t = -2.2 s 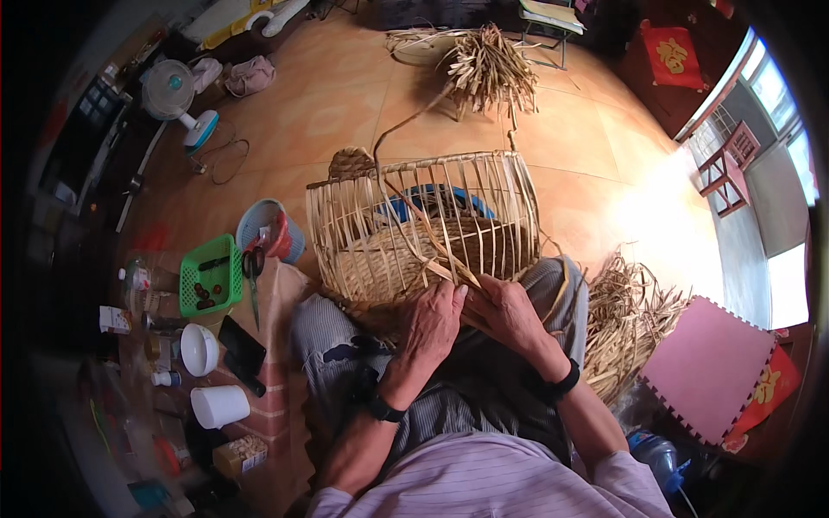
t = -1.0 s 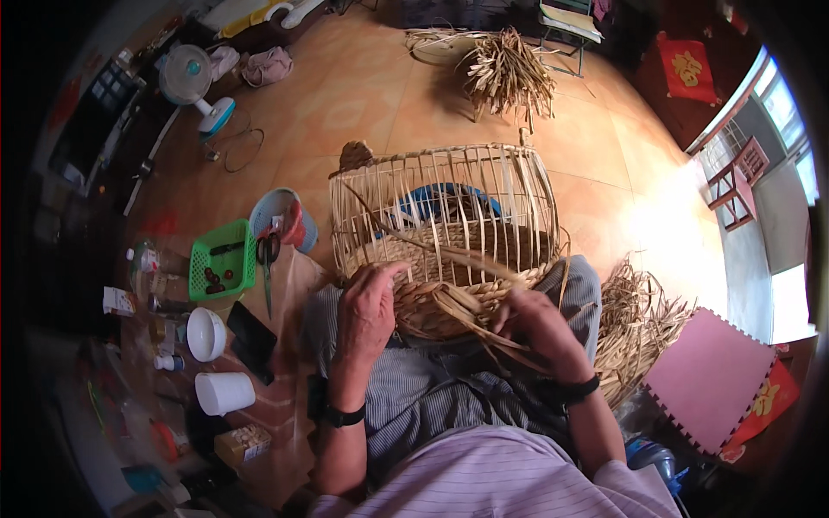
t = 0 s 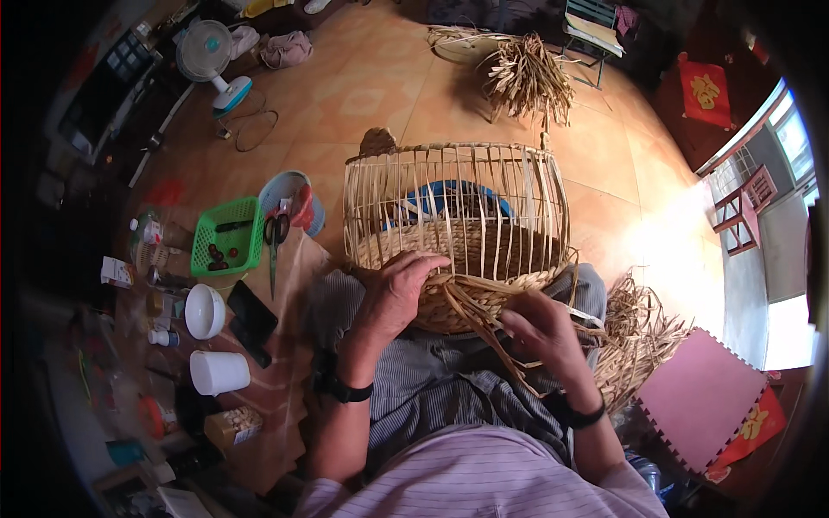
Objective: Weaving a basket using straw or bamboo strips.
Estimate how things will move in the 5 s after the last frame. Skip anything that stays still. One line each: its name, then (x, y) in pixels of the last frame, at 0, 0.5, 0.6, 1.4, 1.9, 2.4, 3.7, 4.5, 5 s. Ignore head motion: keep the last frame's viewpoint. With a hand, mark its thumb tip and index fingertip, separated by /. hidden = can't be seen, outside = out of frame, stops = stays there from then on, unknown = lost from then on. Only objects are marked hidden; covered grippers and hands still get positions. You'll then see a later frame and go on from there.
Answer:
bunch of long straw weaving strips: (505, 291) (497, 286) (497, 288) (494, 289) (492, 290) (484, 293) stops
left hand: (423, 276)/(441, 259) (423, 290)/(426, 271) (424, 287)/(425, 273) (428, 290)/(434, 272) (429, 290)/(431, 271) (423, 289)/(430, 270) (422, 286)/(432, 272) (425, 285)/(422, 273) (417, 285)/(429, 269)
right hand: (506, 317)/(512, 317) (463, 298)/(483, 291) (463, 299)/(484, 292) (497, 291)/(500, 280) (493, 292)/(497, 280) (493, 304)/(493, 289) (489, 284)/(491, 287) (477, 294)/(483, 277) (495, 303)/(488, 282)

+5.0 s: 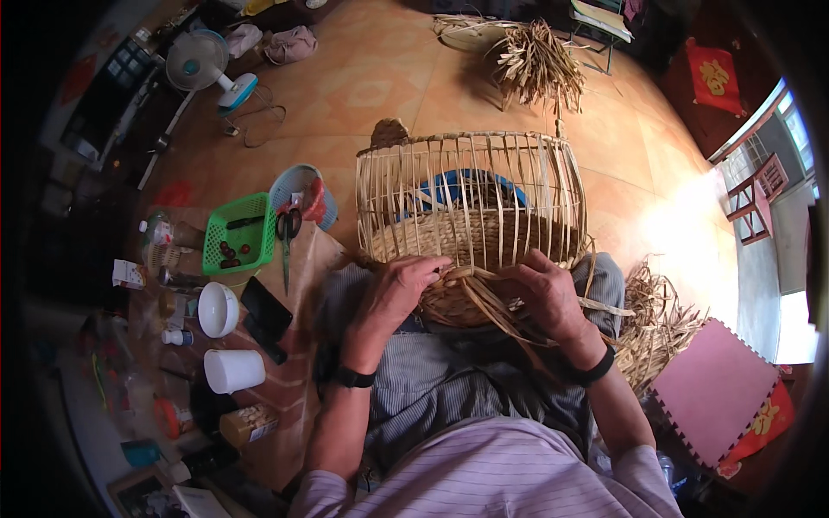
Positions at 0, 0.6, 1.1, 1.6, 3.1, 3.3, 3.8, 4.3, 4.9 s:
bunch of long straw weaving strips: (495, 287) (504, 300) (514, 312) (549, 257) (513, 257) (516, 266) (511, 293) (557, 271) (540, 278)
left hand: (431, 277)/(442, 261) (441, 264)/(460, 248) (455, 292)/(477, 262) (477, 278)/(474, 263) (439, 289)/(461, 263) (384, 283)/(402, 250) (362, 288)/(364, 262) (398, 279)/(395, 261) (442, 275)/(441, 263)
right hand: (510, 294)/(503, 273) (490, 329)/(500, 315) (541, 345)/(528, 356) (589, 303)/(576, 305) (513, 267)/(514, 252) (518, 278)/(518, 273) (524, 294)/(520, 312) (657, 266)/(644, 260) (634, 299)/(627, 306)

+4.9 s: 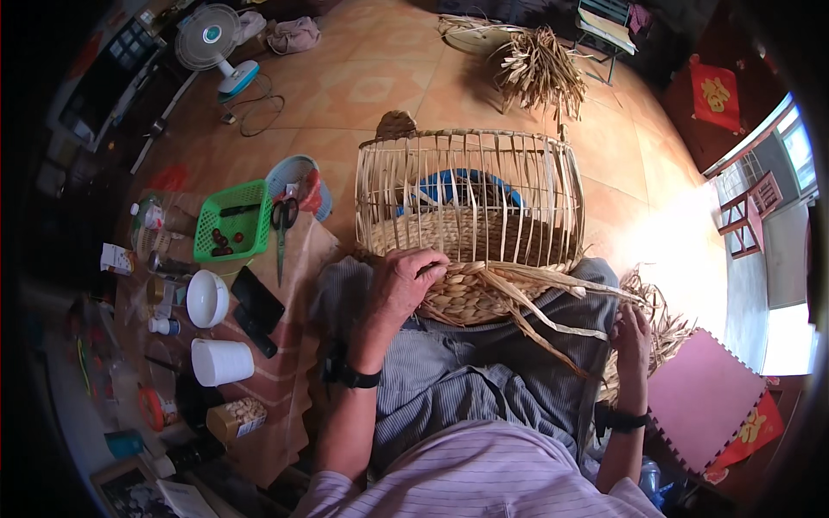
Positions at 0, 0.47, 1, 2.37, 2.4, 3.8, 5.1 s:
right hand: (630, 305)/(623, 312) (617, 312)/(616, 311) (614, 312)/(615, 314) (473, 278)/(464, 262) (472, 276)/(463, 261) (465, 293)/(451, 267) (516, 288)/(519, 264)

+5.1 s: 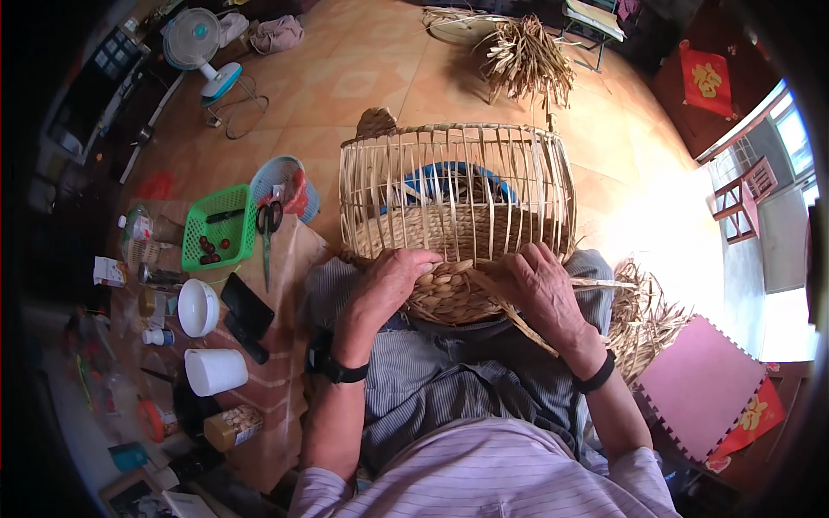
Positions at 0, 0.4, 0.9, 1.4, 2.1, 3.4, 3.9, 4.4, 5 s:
bunch of long straw weaving strips: (518, 285) (509, 287) (513, 288) (526, 313) (552, 287) (506, 198) (514, 200) (502, 245) (472, 232)
left hand: (428, 269)/(434, 257) (401, 265)/(425, 241) (448, 288)/(475, 247) (460, 295)/(478, 245) (474, 293)/(484, 255) (483, 283)/(471, 253) (470, 282)/(459, 270) (480, 267)/(474, 260) (474, 264)/(466, 255)
right hand: (506, 285)/(508, 260) (500, 290)/(507, 280) (508, 323)/(515, 313) (566, 359)/(553, 372) (635, 297)/(596, 319) (487, 242)/(485, 238) (486, 255)/(493, 232) (523, 261)/(529, 256) (494, 255)/(507, 244)

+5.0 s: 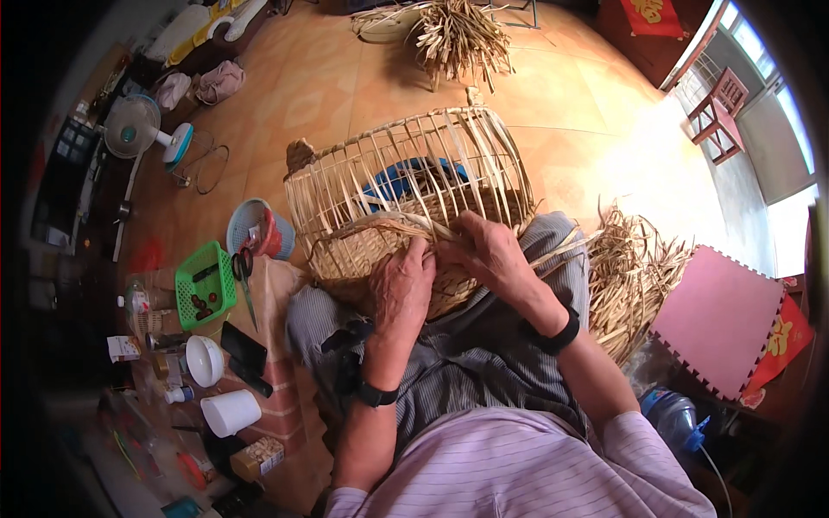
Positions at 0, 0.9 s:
bunch of long straw weaving strips: (421, 228) (468, 216)
left hand: (432, 259)/(423, 252) (414, 305)/(412, 253)
right hand: (446, 246)/(459, 231) (519, 211)/(507, 230)

